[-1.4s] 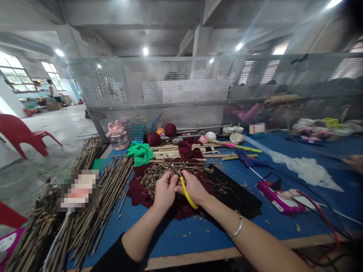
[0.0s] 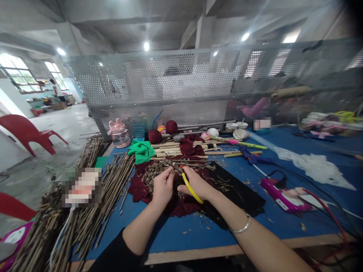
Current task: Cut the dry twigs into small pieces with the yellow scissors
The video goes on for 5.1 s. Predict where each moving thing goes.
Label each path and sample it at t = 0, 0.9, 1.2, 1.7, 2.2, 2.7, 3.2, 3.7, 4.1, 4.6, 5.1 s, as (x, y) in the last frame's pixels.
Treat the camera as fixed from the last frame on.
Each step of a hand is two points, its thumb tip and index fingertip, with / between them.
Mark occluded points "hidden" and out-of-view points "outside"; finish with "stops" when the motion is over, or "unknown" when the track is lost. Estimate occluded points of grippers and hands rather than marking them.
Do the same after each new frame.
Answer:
scissors with yellow and red handles: (185, 178) (190, 180) (194, 179) (187, 185) (184, 188) (210, 164) (252, 210) (262, 218) (255, 216) (225, 176) (196, 170)
small handful of dry twigs: (173, 171) (172, 170) (171, 170) (168, 169) (158, 165) (156, 161) (180, 187) (225, 180) (208, 170) hidden hidden
left hand: (175, 172)/(179, 170) (174, 172)/(178, 178) (173, 170)/(175, 177) (170, 172)/(168, 181) (162, 165)/(162, 171) (160, 165)/(161, 161) (183, 192)/(182, 193) (229, 189)/(221, 182) (210, 176)/(205, 175) (169, 167)/(165, 163) (167, 173)/(161, 165)
right hand: (178, 188)/(179, 172) (179, 180)/(187, 181) (184, 182)/(193, 187) (184, 182)/(191, 195) (182, 178)/(183, 200) (208, 163)/(197, 171) (235, 204)/(231, 200) (245, 215)/(237, 207) (236, 212)/(230, 206) (207, 176)/(208, 178) (191, 169)/(191, 181)

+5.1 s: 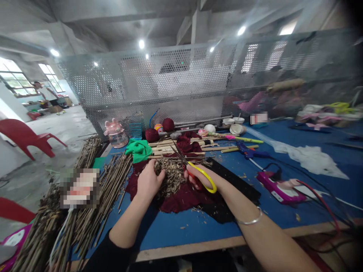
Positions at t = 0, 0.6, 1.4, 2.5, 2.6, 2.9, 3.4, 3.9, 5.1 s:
scissors with yellow and red handles: (192, 166) (190, 186) (194, 179) (208, 175) (208, 176) (208, 193) (199, 188) (181, 159) (183, 161)
left hand: (164, 171)/(158, 163) (163, 170)/(161, 174) (163, 179)/(158, 181) (183, 183)/(181, 181) (184, 183)/(182, 183) (170, 173)/(170, 176) (167, 177)/(159, 171) (152, 152)/(157, 155) (157, 167)/(156, 167)
right hand: (186, 165)/(187, 177) (182, 174)/(191, 199) (183, 173)/(195, 189) (201, 168)/(209, 185) (200, 169)/(209, 187) (196, 192)/(206, 198) (187, 188)/(202, 199) (174, 161)/(179, 163) (177, 163)/(183, 165)

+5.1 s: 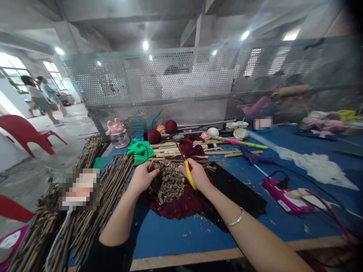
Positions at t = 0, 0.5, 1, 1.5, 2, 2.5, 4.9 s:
scissors with yellow and red handles: (187, 165) (191, 164) (194, 163) (191, 176) (193, 179) (193, 180) (184, 186)
left hand: (160, 170)/(158, 170) (159, 189)/(158, 189) (162, 189)/(162, 189) (166, 167)/(165, 171) (166, 171)/(165, 176) (168, 169)/(168, 171) unknown
right hand: (181, 167)/(187, 169) (184, 164)/(191, 167) (187, 164)/(194, 167) (183, 180)/(191, 181) (185, 186)/(203, 188) (187, 188)/(193, 189) (185, 194)/(183, 190)

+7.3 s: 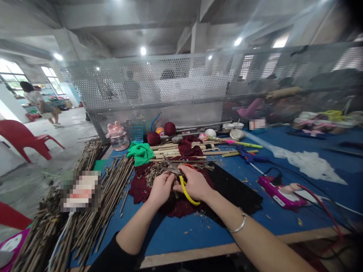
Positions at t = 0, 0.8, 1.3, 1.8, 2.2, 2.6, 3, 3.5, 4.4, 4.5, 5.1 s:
scissors with yellow and red handles: (182, 181) (181, 179) (186, 172) (182, 175) (180, 180) stops
small handful of dry twigs: (171, 174) (171, 172) (164, 169) (165, 167) (168, 169) stops
left hand: (174, 173)/(178, 179) (171, 172)/(173, 180) (163, 168)/(166, 173) (163, 166)/(168, 168) (168, 168)/(170, 173) (170, 170)/(175, 175) (172, 171)/(177, 176) (172, 172)/(177, 174) (170, 170)/(173, 175) (167, 169)/(170, 174) (171, 171)/(174, 174)
right hand: (176, 186)/(177, 170) (176, 181)/(178, 173) (180, 175)/(185, 173) (176, 178)/(179, 171) (174, 182)/(177, 171) (173, 184)/(176, 171) (174, 183)/(179, 176) (174, 182)/(180, 177) (175, 180)/(180, 179) (175, 181)/(181, 178) (173, 181)/(179, 175)

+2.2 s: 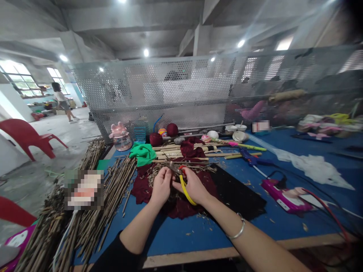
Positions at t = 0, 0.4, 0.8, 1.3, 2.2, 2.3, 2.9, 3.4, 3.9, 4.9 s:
left hand: (171, 169)/(173, 174) (173, 171)/(177, 176) (175, 172)/(180, 177) (174, 173)/(179, 175) (173, 171)/(175, 176) (170, 170)/(173, 175) (174, 172)/(176, 175) (174, 172)/(176, 178) (173, 172)/(173, 178) (175, 173)/(177, 172)
right hand: (176, 183)/(179, 172) (175, 185)/(178, 172) (176, 184)/(182, 178) (176, 183)/(182, 178) (177, 181)/(182, 180) (178, 182)/(183, 179) (175, 182)/(182, 176) (176, 184)/(183, 176) (175, 185)/(184, 181) (176, 185)/(183, 177)

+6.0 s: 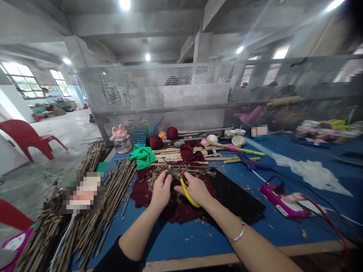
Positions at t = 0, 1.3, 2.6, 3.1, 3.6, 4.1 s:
left hand: (171, 174)/(173, 174) (174, 178)/(179, 179) (179, 180)/(183, 185) (175, 177)/(179, 183) (175, 176)/(175, 177) (175, 178)/(177, 178)

